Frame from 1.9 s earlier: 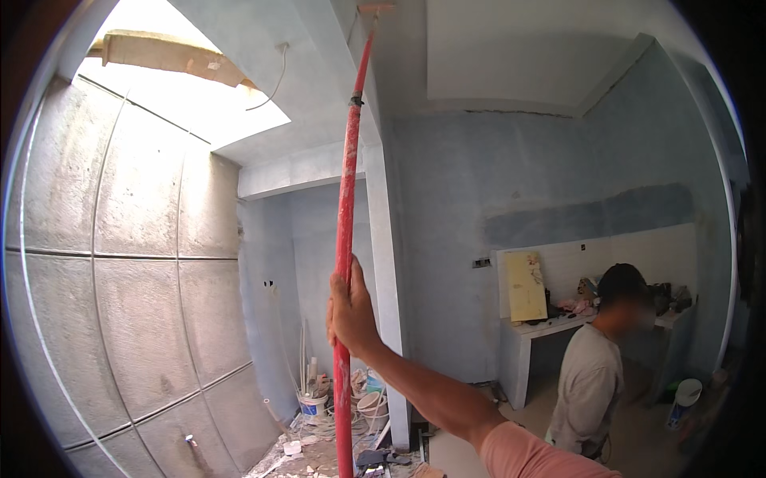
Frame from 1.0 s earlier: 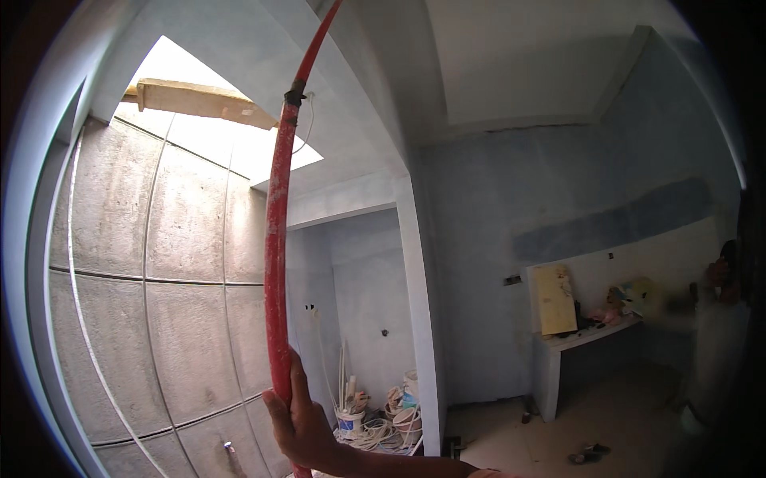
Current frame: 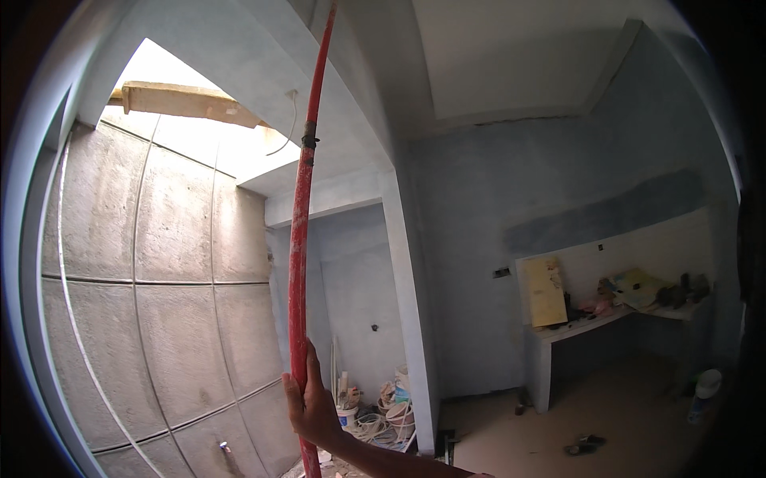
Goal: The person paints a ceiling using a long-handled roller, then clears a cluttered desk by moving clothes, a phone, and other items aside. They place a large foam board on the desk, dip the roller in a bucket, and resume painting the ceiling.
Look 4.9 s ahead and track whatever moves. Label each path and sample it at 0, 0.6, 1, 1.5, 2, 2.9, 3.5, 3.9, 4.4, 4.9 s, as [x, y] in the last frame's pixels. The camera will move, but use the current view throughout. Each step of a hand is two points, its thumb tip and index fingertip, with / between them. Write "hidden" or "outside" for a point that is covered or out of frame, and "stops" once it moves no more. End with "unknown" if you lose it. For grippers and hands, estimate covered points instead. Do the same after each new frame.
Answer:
paint roller with long red pole: [299, 233] [325, 242] [326, 245] [371, 241] [412, 246] [456, 241] [472, 236] [478, 244] [482, 258] [485, 243]
left hand: outside outside outside outside outside/[398, 477] [477, 258]/[474, 269] [492, 273]/[498, 285] [487, 257]/[491, 267] [477, 229]/[480, 238] [492, 246]/[497, 254]
right hand: [288, 376]/[315, 340] [311, 343]/[333, 316] [317, 320]/[333, 298] [365, 283]/[376, 268] [409, 273]/[418, 256] outside outside [499, 460]/[498, 463] [497, 413]/[501, 415] [502, 450]/[506, 452]

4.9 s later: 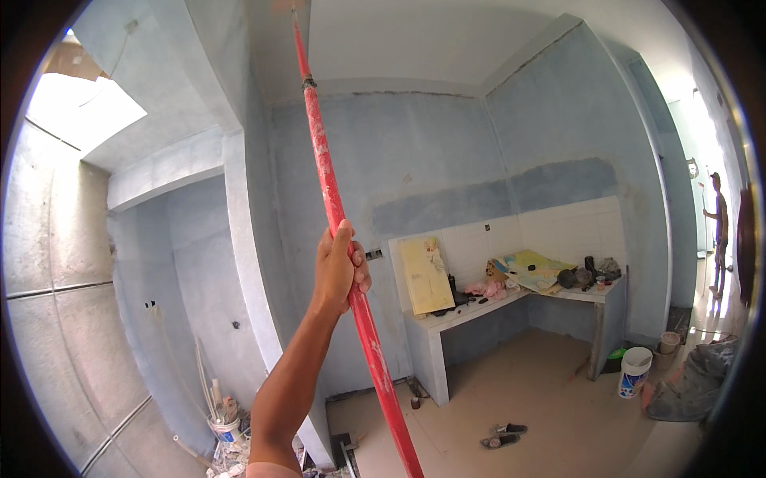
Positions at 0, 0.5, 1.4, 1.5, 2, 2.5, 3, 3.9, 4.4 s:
paint roller with long red pole: [335, 215] [350, 225] [346, 201] [344, 200] [362, 208] [355, 234] [360, 235] [390, 198] [452, 187]
left hand: [346, 221]/[356, 234] [394, 295]/[384, 295] [396, 305]/[377, 266] [382, 288]/[374, 255] [379, 225]/[385, 229] [349, 182]/[352, 190] [354, 189]/[358, 195] [448, 256]/[444, 246] [625, 377]/[577, 316]
right hand: outside outside outside outside outside [426, 469]/[432, 468] outside/[437, 477] outside outside

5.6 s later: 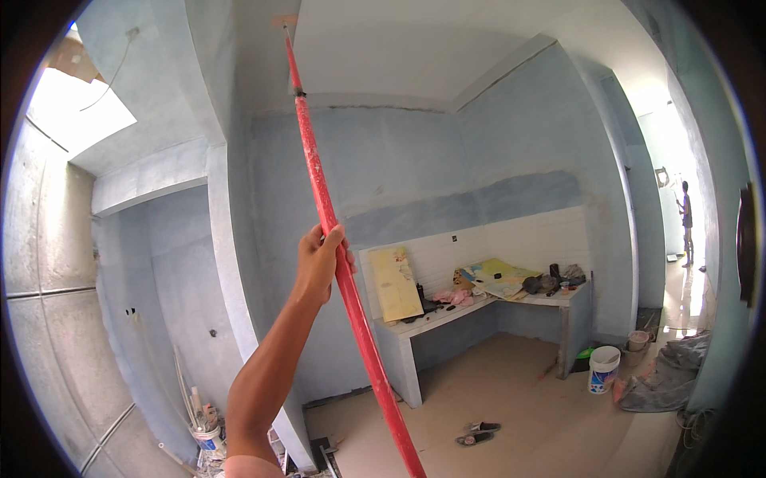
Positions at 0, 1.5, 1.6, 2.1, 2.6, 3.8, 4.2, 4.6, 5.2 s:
paint roller with long red pole: [333, 233] [327, 217] [320, 213] [357, 185] [448, 154] [459, 162] [457, 172] [489, 165] [554, 159]
left hand: [342, 225]/[345, 231] [341, 216]/[343, 222] [335, 215]/[336, 222] [429, 305]/[415, 284] [625, 445]/[587, 372] [572, 359]/[552, 335] [536, 299]/[520, 288] [583, 273]/[558, 271] [675, 359]/[651, 330]

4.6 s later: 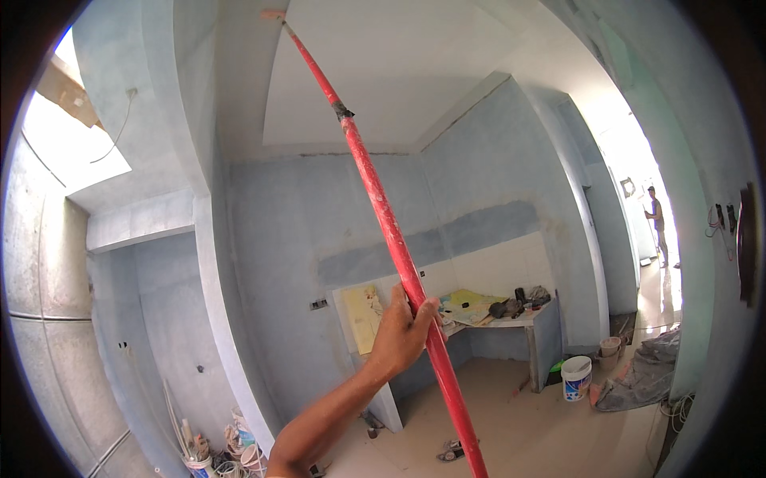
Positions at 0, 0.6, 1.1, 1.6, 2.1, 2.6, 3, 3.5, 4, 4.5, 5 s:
paint roller with long red pole: [391, 233] [447, 219] [451, 214] [393, 228] [373, 231] [370, 219] [424, 206] [399, 206] [356, 221] [339, 235] [330, 231]
left hand: [434, 299]/[423, 298] [494, 349]/[477, 330] [496, 368]/[481, 346] [446, 353]/[438, 333] [418, 308]/[413, 297] [417, 304]/[409, 282] [493, 385]/[474, 345] [477, 390]/[464, 347] [428, 371]/[415, 339] [397, 344]/[388, 318] [367, 304]/[365, 286]

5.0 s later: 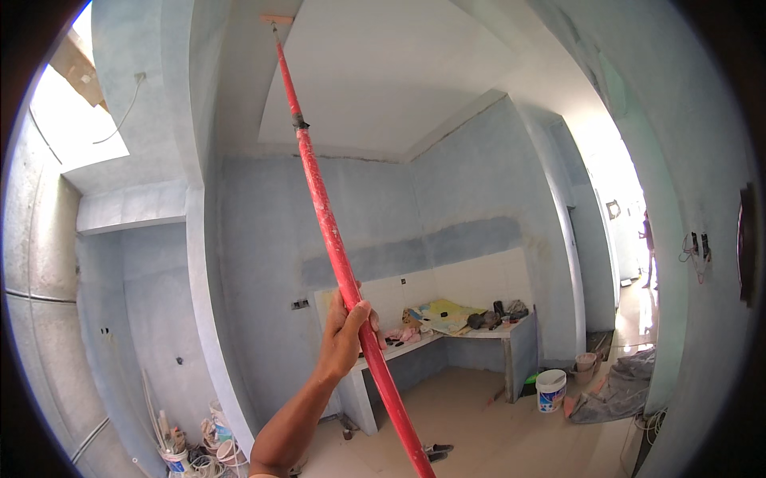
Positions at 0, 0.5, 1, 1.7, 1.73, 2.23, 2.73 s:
paint roller with long red pole: [330, 235] [346, 222] [385, 208] [388, 205] [389, 204] [491, 202] [586, 209]
left hand: [365, 303]/[362, 287] [399, 348]/[391, 316] [457, 398]/[443, 337] [460, 309]/[452, 287] [462, 309]/[454, 287] [527, 330]/[536, 314] [607, 360]/[592, 361]

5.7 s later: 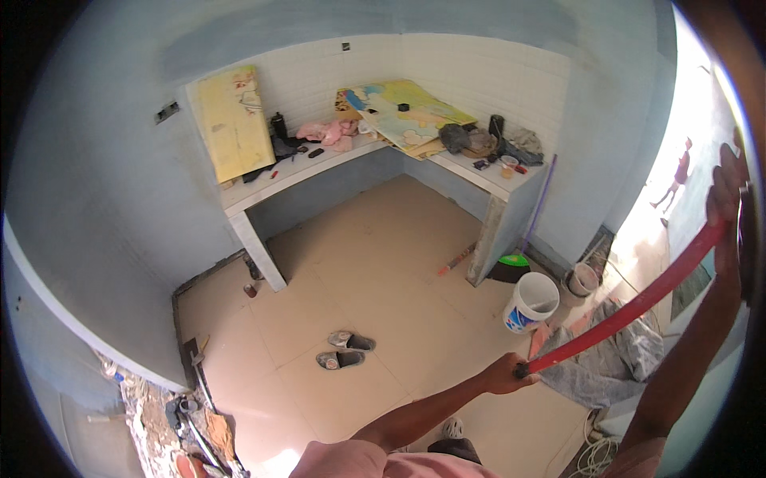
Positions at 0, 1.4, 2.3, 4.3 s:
paint roller with long red pole: [652, 296] [549, 130] [583, 141] [673, 278]
left hand: [534, 379]/[516, 379] [478, 338]/[470, 350] [475, 358]/[469, 366] [614, 310]/[613, 297]

